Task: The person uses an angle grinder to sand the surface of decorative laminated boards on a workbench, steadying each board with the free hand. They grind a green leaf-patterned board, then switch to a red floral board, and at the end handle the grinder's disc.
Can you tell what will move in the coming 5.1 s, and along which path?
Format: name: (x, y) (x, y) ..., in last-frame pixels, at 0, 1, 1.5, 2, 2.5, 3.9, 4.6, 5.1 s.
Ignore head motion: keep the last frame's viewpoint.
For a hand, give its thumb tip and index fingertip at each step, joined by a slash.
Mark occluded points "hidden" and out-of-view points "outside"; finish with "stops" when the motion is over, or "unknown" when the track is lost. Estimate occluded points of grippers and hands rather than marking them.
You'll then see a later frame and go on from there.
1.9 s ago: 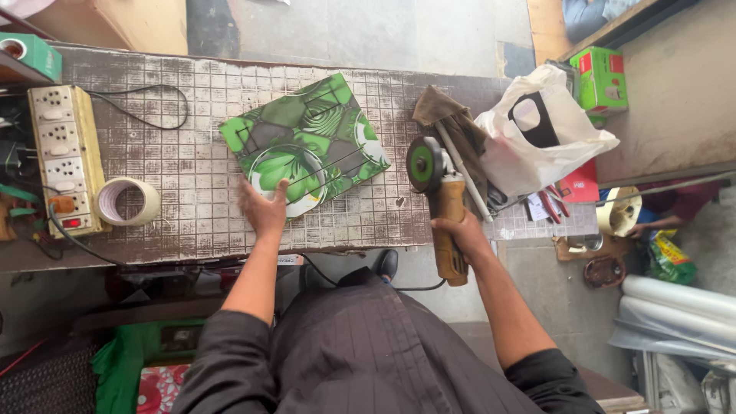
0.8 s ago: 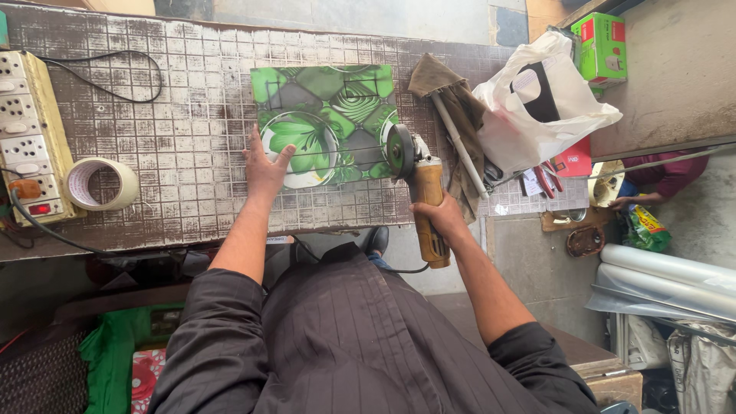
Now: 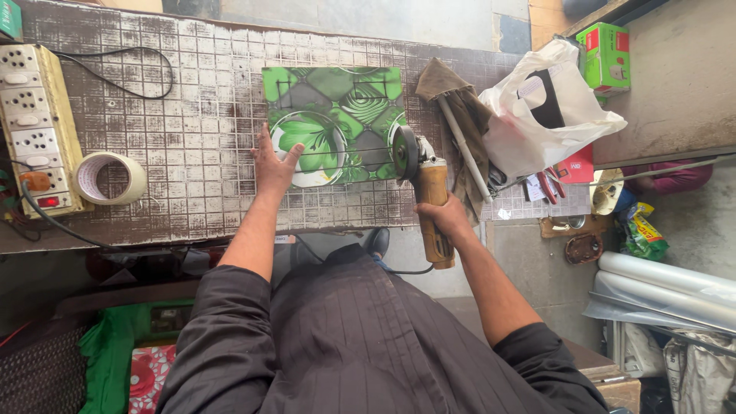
green leaf-patterned board: (335, 124) (339, 123) (341, 122) (341, 122) (348, 121) (372, 115) stops
yellow angle grinder: (430, 195) (436, 194) (434, 191) (435, 190) (451, 178) (392, 195) (393, 195) (396, 190)
left hand: (306, 142)/(263, 118) (308, 141)/(265, 119) (310, 140)/(267, 117) (310, 140)/(268, 115) (324, 136)/(278, 114) (341, 186)/(320, 143) stops
right hand: (418, 208)/(428, 198) (422, 207)/(431, 197) (420, 205)/(431, 195) (422, 204)/(432, 194) (437, 194)/(445, 184) (382, 212)/(391, 197) stops

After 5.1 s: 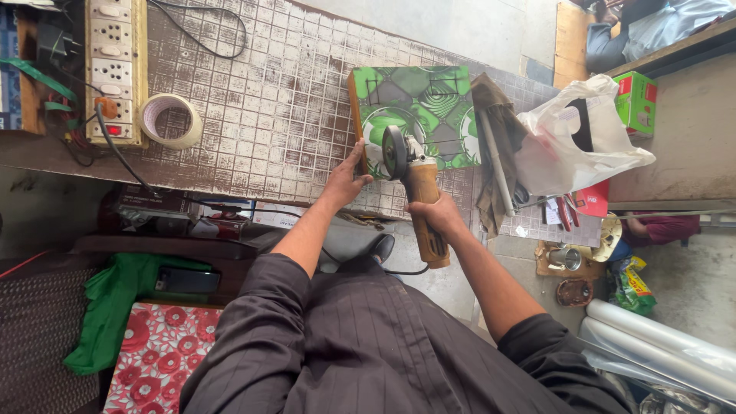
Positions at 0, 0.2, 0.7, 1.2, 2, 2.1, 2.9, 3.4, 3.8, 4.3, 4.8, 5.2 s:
green leaf-patterned board: (416, 120) (417, 118) (418, 118) (409, 121) (387, 120) (387, 121) (385, 120) (390, 120) (387, 121) (371, 116) (378, 123) (382, 121)
yellow angle grinder: (421, 193) (421, 191) (422, 191) (474, 192) (482, 210) (484, 206) (478, 203) (483, 211) (482, 209) (471, 203) (457, 145) (457, 134)
left hand: (373, 180)/(361, 137) (373, 180)/(362, 136) (373, 177)/(363, 135) (380, 181)/(353, 132) (359, 125)/(309, 93) (358, 125)/(312, 95) (348, 130)/(317, 88) (394, 187)/(396, 131) (384, 187)/(391, 134) (351, 179)/(337, 116) (359, 187)/(322, 121) (368, 186)/(328, 121)
right hand: (408, 209)/(417, 200) (410, 206)/(419, 197) (409, 206)/(418, 198) (460, 205)/(468, 195) (469, 220)/(474, 211) (471, 218)/(476, 208) (466, 214)/(469, 206) (472, 221)/(476, 211) (471, 221)/(475, 210) (459, 213)/(463, 202) (447, 157)/(452, 154) (446, 145)/(451, 140)

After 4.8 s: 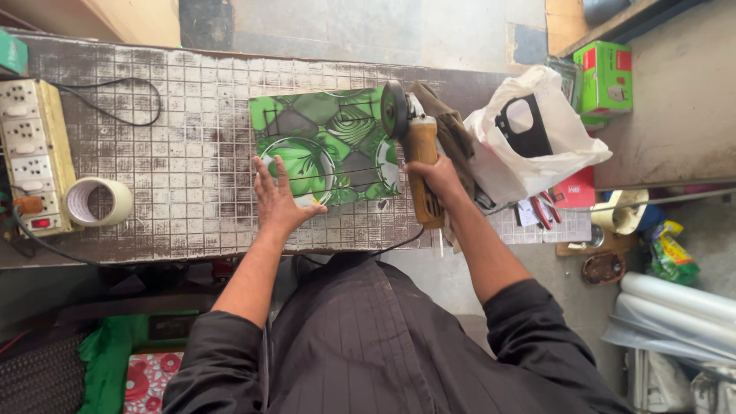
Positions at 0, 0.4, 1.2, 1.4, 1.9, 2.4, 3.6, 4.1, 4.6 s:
yellow angle grinder: (419, 152) (415, 141) (417, 138) (418, 138) (438, 199) (430, 202) (453, 184) (419, 164) (405, 162)
left hand: (326, 212)/(273, 154) (334, 209)/(279, 153) (337, 208)/(282, 153) (337, 207)/(282, 151) (333, 204)/(278, 148) (336, 198)/(283, 142) (341, 185)/(288, 137) (407, 232)/(406, 227) (398, 225)/(403, 219)
right hand: (408, 167)/(417, 160) (404, 156)/(413, 147) (404, 154)/(416, 146) (406, 153)/(416, 144) (427, 214)/(436, 203) (419, 216)/(431, 204) (440, 200)/(450, 188) (412, 181)/(414, 174) (395, 176)/(395, 170)

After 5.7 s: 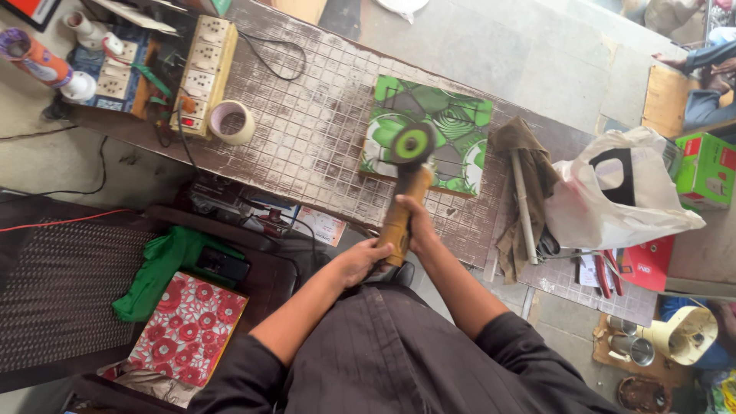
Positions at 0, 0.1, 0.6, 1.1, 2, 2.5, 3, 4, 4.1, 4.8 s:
green leaf-patterned board: (428, 135) (428, 135) (428, 135) (428, 135) (428, 135) (426, 135) (399, 222) (287, 278) (293, 277) (303, 300)
yellow angle grinder: (406, 193) (413, 192) (333, 131) (297, 108) stops
red floral board: (189, 329) (189, 329) (189, 329) (189, 329) (189, 329) (189, 329) (189, 329) (189, 328) (194, 325) (159, 348)
left hand: (391, 244)/(396, 245) (400, 243)/(402, 246) (343, 182)/(316, 165) (311, 150)/(282, 137) (299, 153)/(265, 131) (372, 162)/(358, 157) (348, 264)/(342, 263) (194, 355)/(191, 360) (184, 355)/(194, 344) outside/(183, 408)
right hand: (399, 198)/(393, 203) (410, 194)/(399, 199) (351, 197)/(352, 183) (456, 291)/(452, 283) (446, 278)/(445, 271) (467, 171)/(470, 166) (469, 225)/(466, 216) (347, 239)/(345, 219) (357, 241)/(353, 222) (354, 265)/(350, 241)

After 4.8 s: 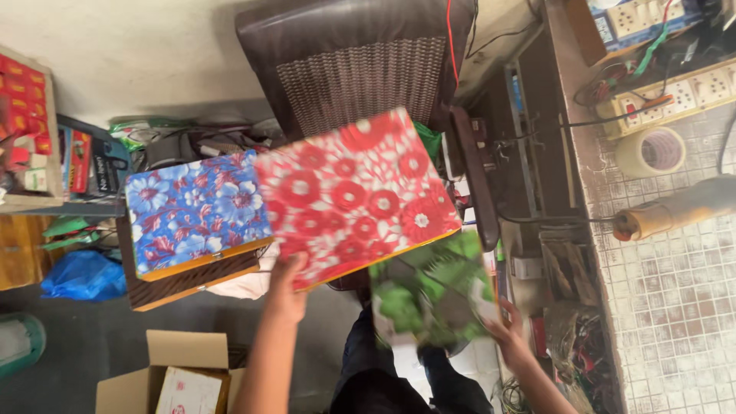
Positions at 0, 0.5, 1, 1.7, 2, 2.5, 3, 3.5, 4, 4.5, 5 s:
green leaf-patterned board: (434, 290) (361, 205) (350, 191) (335, 172) (335, 172) (335, 172) (335, 172) (335, 172) (335, 172) (335, 172) hidden
yellow angle grinder: (681, 209) (681, 209) (681, 209) (681, 209) (681, 209) (681, 209) (681, 209) (681, 209) (681, 209) (693, 196) (695, 192)
red floral board: (354, 198) (211, 190) (334, 230) (722, 394) outside outside outside outside (724, 370) (722, 370) (731, 375)
left hand: (301, 255)/(298, 242) (161, 317)/(162, 274) (265, 301)/(262, 267) (643, 298)/(594, 289) (636, 294)/(624, 268) (594, 326)/(584, 300) (594, 311)/(599, 276) (573, 335)/(601, 296) (595, 246)/(600, 220) (588, 219)/(595, 173) (591, 217)/(586, 182)
right hand: (486, 319)/(499, 297) (376, 221)/(386, 202) (419, 281)/(413, 267) outside outside outside (653, 409)/(674, 403) (621, 405)/outside (614, 403)/outside stops

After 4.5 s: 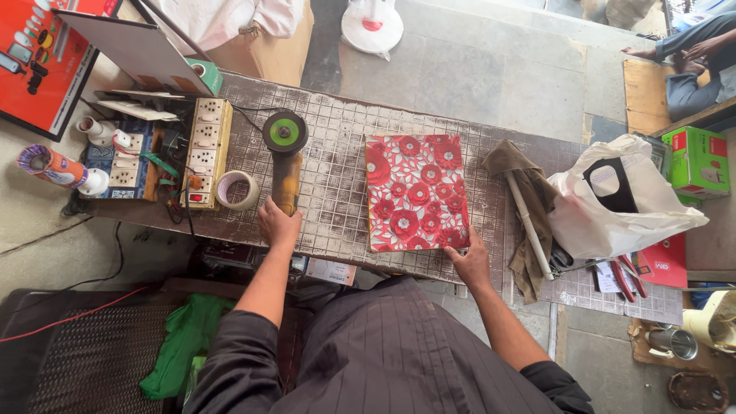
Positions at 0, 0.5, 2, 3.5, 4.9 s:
yellow angle grinder: (285, 167) (284, 163) (567, 282) (561, 265) (490, 203)
red floral board: (416, 192) (417, 193) (417, 181) (380, 202) (404, 196)
left hand: (302, 211)/(266, 195) (302, 209)/(274, 200) (438, 214)/(469, 203) (356, 175)/(326, 168) (450, 278)/(461, 259)
right hand: (446, 248)/(473, 226) (446, 249)/(472, 226) (526, 295)/(533, 278) (524, 283)/(533, 264) (472, 214)/(479, 210)

